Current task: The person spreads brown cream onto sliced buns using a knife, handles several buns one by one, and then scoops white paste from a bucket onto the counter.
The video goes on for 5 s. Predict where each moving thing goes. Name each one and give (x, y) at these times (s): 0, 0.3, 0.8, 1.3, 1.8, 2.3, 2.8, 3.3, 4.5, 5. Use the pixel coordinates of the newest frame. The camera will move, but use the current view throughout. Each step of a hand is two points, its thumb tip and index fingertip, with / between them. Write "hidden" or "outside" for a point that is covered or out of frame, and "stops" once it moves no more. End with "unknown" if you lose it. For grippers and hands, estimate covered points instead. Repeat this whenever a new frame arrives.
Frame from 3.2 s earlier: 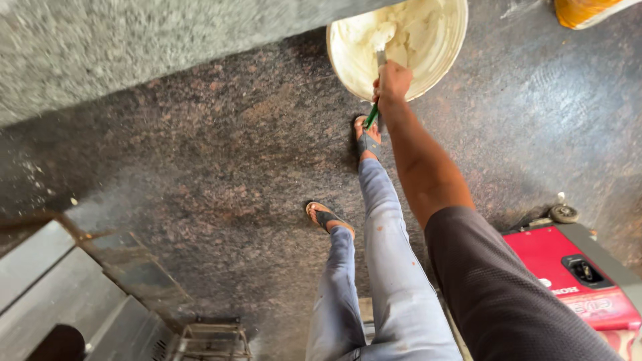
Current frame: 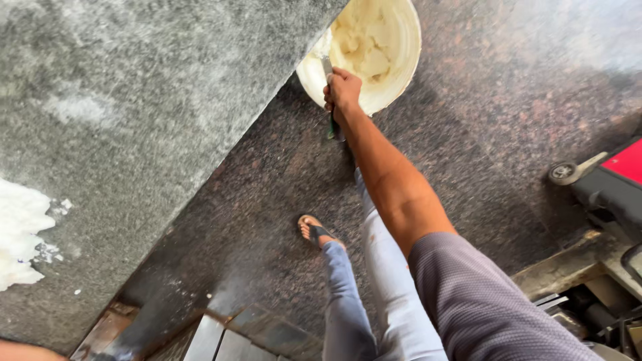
long black-handled knife bunched with a green cutter: (327, 70) (347, 76) (384, 355) outside outside outside outside outside outside hidden
right hand: (331, 76)/(329, 65) (349, 88)/(347, 81) outside/(391, 321) outside outside outside outside outside outside unknown

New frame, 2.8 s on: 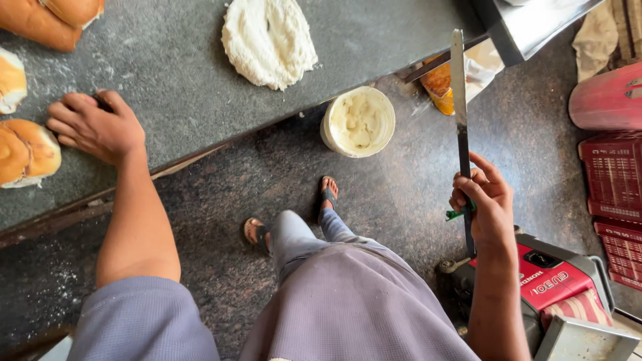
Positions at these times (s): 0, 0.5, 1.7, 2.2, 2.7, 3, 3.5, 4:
long black-handled knife bunched with a green cutter: (462, 138) (408, 96) (347, 12) outside (184, 12) outside outside outside
left hand: (100, 100)/(92, 109) (110, 108)/(98, 116) (99, 98)/(89, 114) (104, 99)/(88, 110) (103, 97)/(96, 105) (100, 94)/(91, 103) (126, 107)/(108, 104) (163, 127)/(127, 117)
right hand: (461, 181)/(465, 154) (423, 131)/(421, 110) (374, 53)/(362, 22) outside (218, 29)/(210, 22) outside outside outside

